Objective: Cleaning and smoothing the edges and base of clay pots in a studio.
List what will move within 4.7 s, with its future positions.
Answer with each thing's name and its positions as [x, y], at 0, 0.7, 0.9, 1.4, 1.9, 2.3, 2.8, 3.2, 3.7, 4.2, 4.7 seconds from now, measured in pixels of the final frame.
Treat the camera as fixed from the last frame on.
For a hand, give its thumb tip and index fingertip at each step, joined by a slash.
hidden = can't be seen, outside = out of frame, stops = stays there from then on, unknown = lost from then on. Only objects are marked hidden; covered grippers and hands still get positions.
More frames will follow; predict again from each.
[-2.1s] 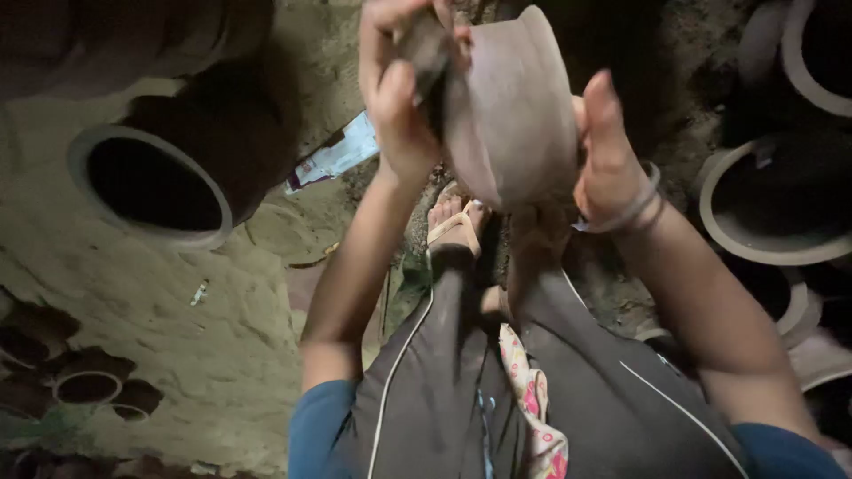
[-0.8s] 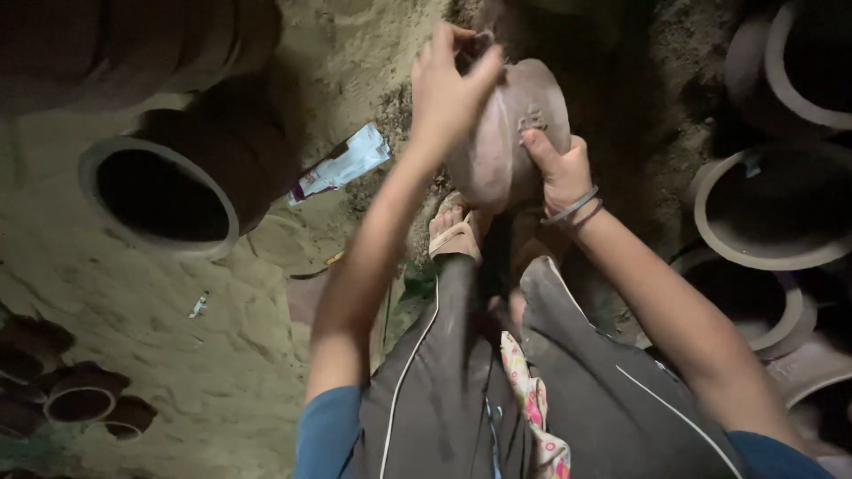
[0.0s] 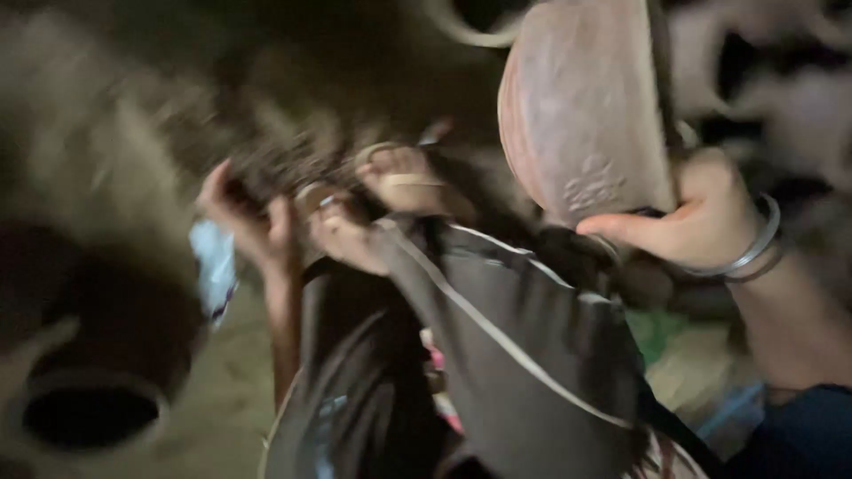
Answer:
clay pot: [588, 109] [655, 78] [669, 301] hidden hidden hidden hidden hidden hidden hidden hidden
clay pot: [96, 392] [96, 392] [96, 392] [96, 392] [158, 380] [274, 140] [306, 129] [311, 129] [277, 122] [279, 121] [302, 130]
metal scraping ring: [248, 202] [181, 316] [320, 225] hidden hidden hidden hidden hidden hidden hidden hidden
left hand: [273, 197]/[223, 164] [201, 304]/[140, 305] [333, 217]/[308, 175] [206, 319]/[168, 331] [135, 412]/[164, 385] [360, 218]/[332, 200] [233, 180]/[208, 160] [287, 67]/[285, 43] [237, 80]/[208, 51] [185, 142]/[175, 118] [384, 121]/[366, 118]
right hand: [591, 232]/[608, 189] [625, 138]/[633, 145] [615, 216]/[620, 219] [641, 192]/[645, 180] [588, 143]/[589, 120] [353, 171]/[346, 162] [314, 196]/[312, 190] [316, 211]/[323, 195] [368, 141]/[360, 137] [300, 183]/[304, 183] [359, 184]/[357, 178]

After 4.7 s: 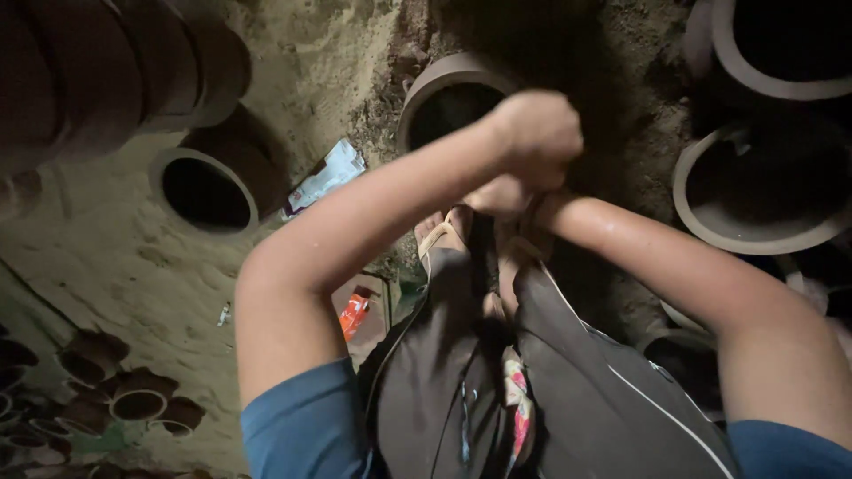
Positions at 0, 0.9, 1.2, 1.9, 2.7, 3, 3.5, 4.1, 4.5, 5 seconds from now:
clay pot: [463, 120] [474, 126] [482, 126] [465, 91] [479, 108] [468, 105] [449, 131] [457, 112] [454, 105] [473, 116]
metal scraping ring: hidden [317, 157] [416, 136] [483, 108] [390, 176] [444, 157] [455, 154] [469, 150] [477, 137] [424, 165]
left hand: [551, 171]/[536, 157] [282, 166]/[316, 92] [386, 122]/[432, 84] [512, 125]/[475, 57] [426, 190]/[396, 138] [462, 179]/[444, 119] [380, 111]/[416, 97] [493, 165]/[457, 105] [502, 154]/[489, 93] [448, 188]/[419, 127]
right hand: [479, 196]/[481, 190] [505, 119]/[519, 146] [509, 112]/[492, 103] [542, 72]/[488, 102] [537, 80]/[527, 118] [507, 87]/[507, 118] [509, 164]/[516, 174] [523, 100]/[501, 143] [526, 104]/[486, 128] [510, 91]/[536, 133]

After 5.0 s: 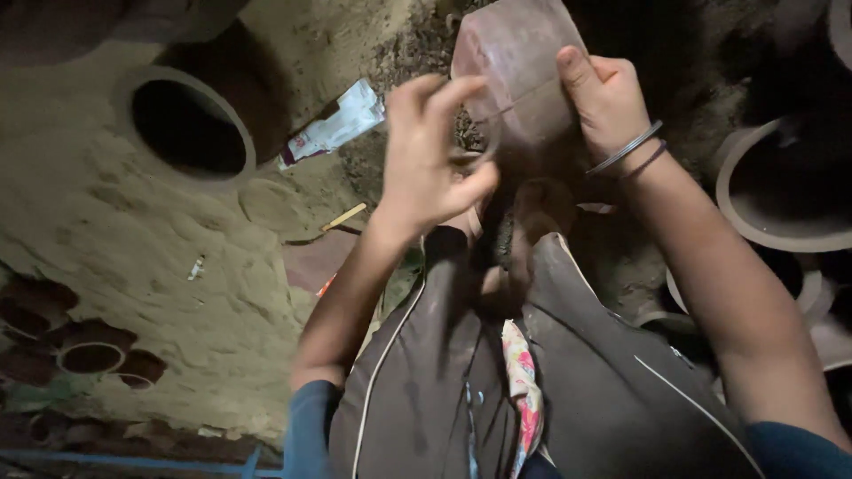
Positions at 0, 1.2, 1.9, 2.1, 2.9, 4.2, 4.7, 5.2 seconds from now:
clay pot: [522, 77] [526, 84] [498, 86] [504, 81] [513, 75] [536, 83] [532, 73] [524, 81]
metal scraping ring: [469, 130] [470, 83] [463, 18] [509, 70] [477, 133] [472, 55] [472, 117] hidden
left hand: [491, 161]/[473, 84] [499, 104]/[472, 26] [496, 28]/outside [536, 86]/[515, 25] [511, 147]/[456, 102] [514, 75]/[484, 14] [486, 137]/[481, 83] [558, 134]/[591, 97]
right hand: [573, 52]/[585, 106] [637, 8]/[509, 57] [557, 78]/[548, 137] [555, 59]/[528, 111] [560, 41]/[496, 57] [612, 35]/[536, 40] [639, 45]/[556, 41] [614, 16]/[564, 36]

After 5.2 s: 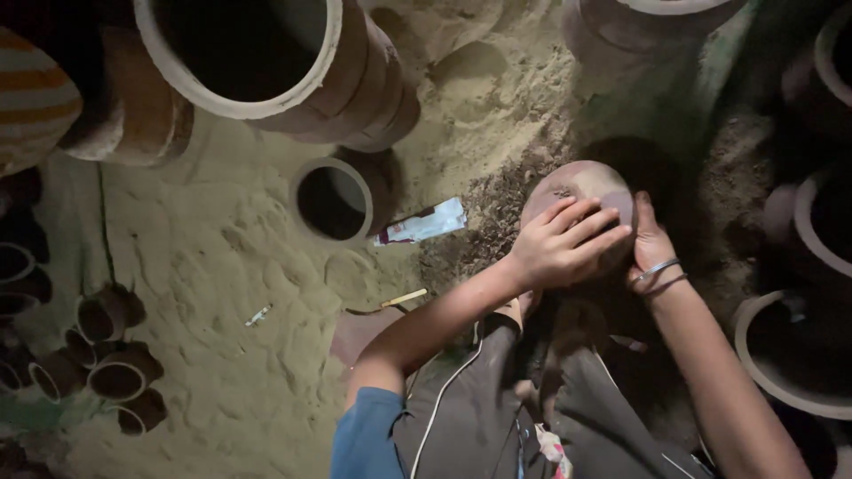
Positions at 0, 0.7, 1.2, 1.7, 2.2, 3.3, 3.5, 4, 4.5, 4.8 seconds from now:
clay pot: [578, 218] [573, 217] [579, 230] [597, 213] [596, 228] [597, 215] [613, 216] [621, 216] [631, 258] [661, 317]
metal scraping ring: hidden hidden hidden [551, 199] [559, 244] [597, 275] [577, 272] [566, 275] [550, 286] [510, 254]
left hand: [601, 251]/[627, 228] [523, 200]/[524, 178] [549, 168]/[561, 144] [557, 209]/[570, 158] [585, 257]/[569, 213] [617, 287]/[617, 239] [584, 277]/[588, 242] [576, 294]/[574, 246] [559, 298]/[564, 257] [522, 271]/[515, 229]
right hand: [643, 194]/[607, 201] [633, 191]/[581, 191] [595, 242]/[594, 244] [670, 213]/[596, 204] [707, 232]/[603, 227] [697, 238]/[597, 220] [700, 215]/[609, 210] [705, 195]/[648, 188] [712, 230]/[662, 215] [653, 362]/[651, 341]

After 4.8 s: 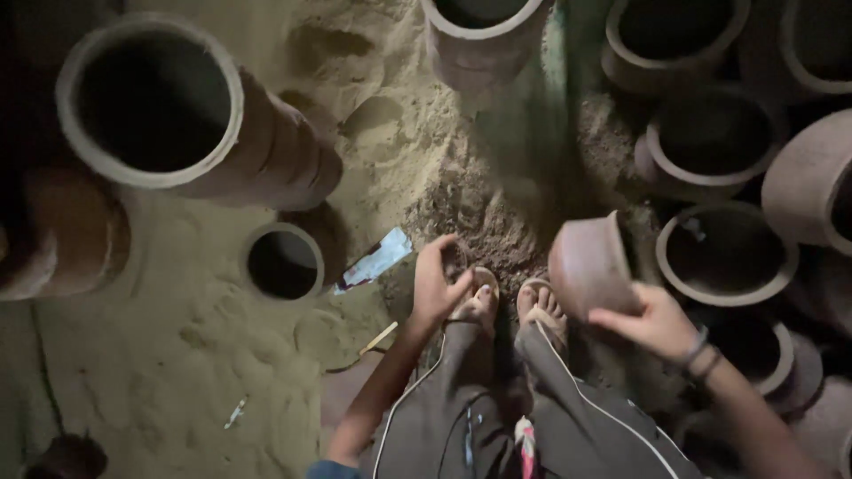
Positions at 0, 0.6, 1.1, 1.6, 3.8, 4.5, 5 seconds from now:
clay pot: [592, 269] [687, 411] [705, 415] hidden hidden hidden hidden
clay pot: [285, 259] [285, 259] [285, 259] [285, 259] [273, 252] [493, 228] [496, 218]
metal scraping ring: [454, 259] [475, 301] [467, 296] [465, 292] hidden hidden hidden
left hand: [469, 271]/[450, 237] [485, 312]/[472, 272] [479, 302]/[460, 267] [477, 300]/[460, 265] [346, 272]/[333, 277] [504, 279]/[497, 261] [448, 228]/[439, 211]
right hand: [600, 308]/[595, 293] [687, 460]/[686, 462] [702, 460]/[705, 461] [699, 425]/[706, 411] unknown

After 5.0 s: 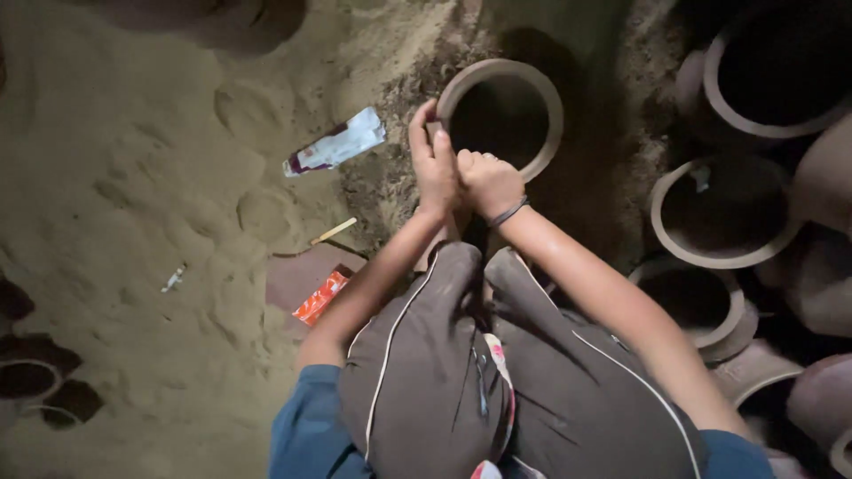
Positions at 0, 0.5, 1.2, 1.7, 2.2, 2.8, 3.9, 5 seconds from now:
clay pot: [499, 122] [501, 118] [487, 126] [482, 130] [491, 131] [494, 89] [520, 65] [505, 80]
metal scraping ring: hidden hidden hidden hidden hidden hidden [547, 91] [461, 129]
left hand: [441, 126]/[433, 100] [569, 108]/[578, 95] [432, 124]/[420, 97] [538, 95]/[547, 79] [567, 133]/[565, 119] [415, 117]/[415, 95] [554, 118]/[577, 55] [466, 144]/[472, 93]
right hand: [464, 164]/[470, 166] [462, 172]/[473, 166] [456, 187]/[467, 177] [466, 184]/[481, 181] [491, 180]/[500, 182] [482, 156]/[508, 162] [571, 91]/[524, 118] [539, 75]/[544, 118]

